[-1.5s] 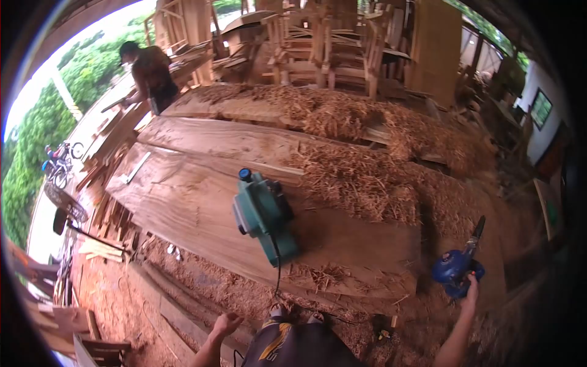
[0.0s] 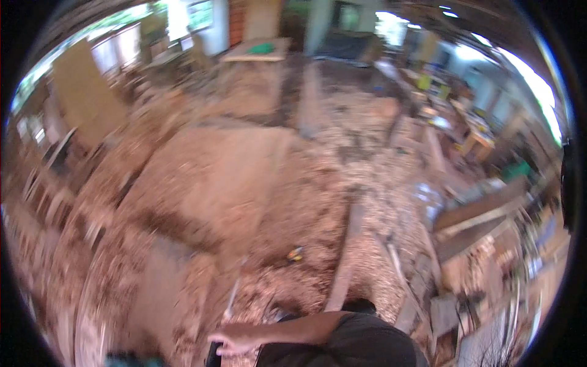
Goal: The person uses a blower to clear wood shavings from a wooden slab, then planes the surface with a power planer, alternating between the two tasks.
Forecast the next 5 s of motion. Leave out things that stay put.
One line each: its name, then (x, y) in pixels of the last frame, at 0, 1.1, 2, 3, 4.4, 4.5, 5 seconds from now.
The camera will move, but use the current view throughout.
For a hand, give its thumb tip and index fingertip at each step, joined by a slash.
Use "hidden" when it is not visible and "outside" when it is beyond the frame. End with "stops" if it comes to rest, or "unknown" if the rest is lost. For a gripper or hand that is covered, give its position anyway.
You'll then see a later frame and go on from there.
blue handheld blower with black nozzle: (214, 356) outside (164, 352) (207, 339) (215, 306) (201, 328) outside
left hand: outside outside (157, 338)/(156, 344) (221, 342)/(206, 334) (237, 311)/(221, 304) (223, 333)/(206, 325) outside
right hand: (217, 353)/(209, 341) (187, 293)/(176, 276) (183, 282)/(175, 268) (212, 251)/(209, 238) (234, 235)/(232, 220) stops

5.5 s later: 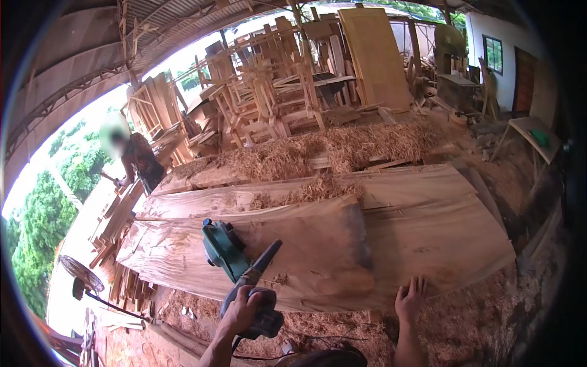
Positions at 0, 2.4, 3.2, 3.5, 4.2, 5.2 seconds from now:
blue handheld blower with black nozzle: (248, 295) hidden hidden hidden hidden (397, 240)
left hand: (258, 294)/(249, 286) (316, 361)/(320, 341) unknown
right hand: (403, 289)/(415, 278) (329, 308)/(339, 295) unknown

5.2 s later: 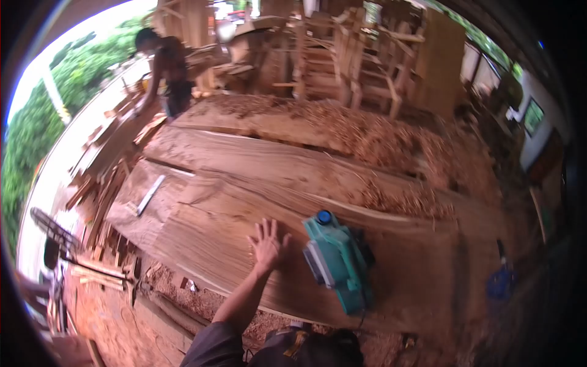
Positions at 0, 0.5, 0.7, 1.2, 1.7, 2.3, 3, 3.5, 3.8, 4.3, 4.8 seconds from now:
teal electric power planer: (338, 261) (337, 257) (337, 258) (314, 332) (264, 311) (240, 219) (312, 349) (375, 313) (384, 247) (375, 327) (392, 236)
left hand: (289, 236)/(271, 221) (291, 232)/(274, 216) (289, 231)/(273, 217) (288, 295)/(302, 273) (249, 274)/(250, 263) (202, 204)/(193, 196) (270, 221)/(259, 203) (323, 229)/(306, 213) stops
right hand: (392, 334)/(391, 334) (343, 269)/(350, 255) (337, 259)/(338, 253) (303, 346)/(308, 338) (244, 324)/(251, 320) (222, 195)/(226, 205) (319, 365)/(322, 365) (386, 313)/(390, 311) (400, 239)/(402, 239) (386, 343)/(396, 330) (408, 232)/(408, 233)

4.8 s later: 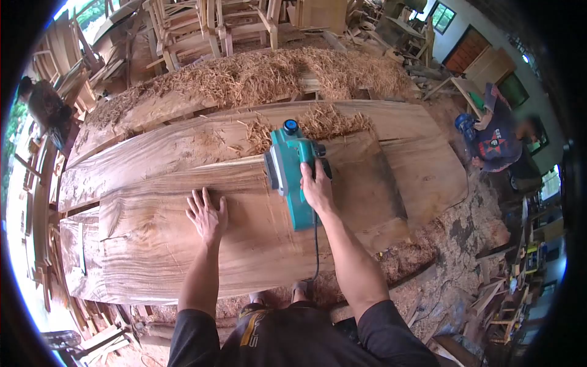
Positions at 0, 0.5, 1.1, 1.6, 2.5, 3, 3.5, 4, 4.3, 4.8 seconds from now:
teal electric power planer: (297, 172) (325, 263) (325, 255) (312, 227) (315, 274) (289, 190) (307, 255) (293, 217) (288, 183) (312, 275)
left hand: (222, 199)/(201, 188) (331, 234)/(317, 222) (325, 221)/(313, 211) (230, 188)/(210, 179) (228, 190)/(205, 181) (228, 192)/(208, 185) (228, 191)/(206, 182) (228, 190)/(206, 181) (228, 191)/(207, 180) (316, 246)/(307, 230)
right hand: (305, 167)/(308, 166) (335, 290)/(340, 274) (324, 278)/(340, 255) (316, 249)/(328, 229) (329, 302)/(333, 289) (301, 192)/(305, 190) (323, 281)/(325, 271) (310, 232)/(310, 231) (298, 185)/(300, 182) (323, 302)/(329, 288)

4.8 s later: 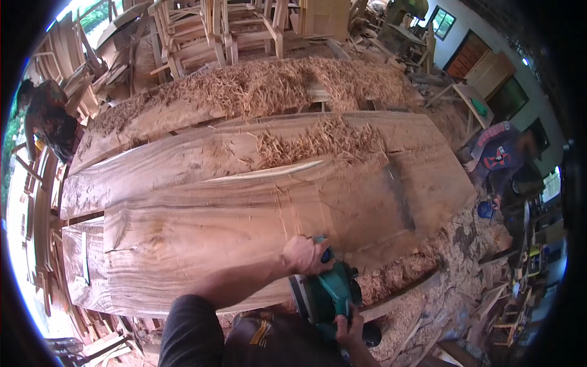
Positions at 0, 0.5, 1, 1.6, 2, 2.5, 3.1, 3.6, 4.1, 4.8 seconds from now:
teal electric power planer: (327, 289) (301, 201) (322, 274) (305, 225) (303, 218) (328, 285) (300, 196) (321, 287) (300, 200) (304, 243)
left hand: (331, 261)/(321, 245) (240, 206)/(222, 194) (240, 206)/(221, 193) (240, 206)/(221, 193) (238, 209)/(218, 196) (236, 209)/(218, 194) (239, 207)/(221, 194) stops
right hand: (337, 314)/(342, 300) (313, 201)/(317, 199) (332, 299)/(342, 285) (314, 235)/(322, 226) (311, 224)/(315, 211) (347, 323)/(359, 314) (307, 194)/(310, 197) (334, 317)/(339, 304) (306, 201)/(309, 197) (316, 263)/(320, 251)

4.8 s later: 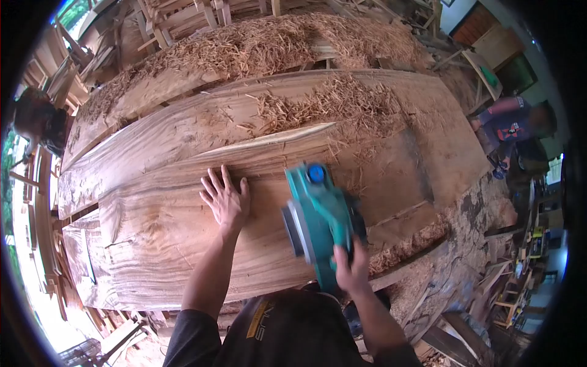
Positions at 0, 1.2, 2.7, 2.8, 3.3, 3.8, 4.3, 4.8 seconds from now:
teal electric power planer: (321, 223) (321, 195) (315, 200) (324, 239) (307, 201) (322, 243) (312, 207) (325, 245)
right hand: (335, 246)/(339, 232) (335, 205)/(335, 203) (330, 218)/(343, 194) (340, 263)/(352, 242) (324, 212)/(331, 200) (342, 270)/(345, 255) (330, 221)/(330, 217) (345, 272)/(344, 263)

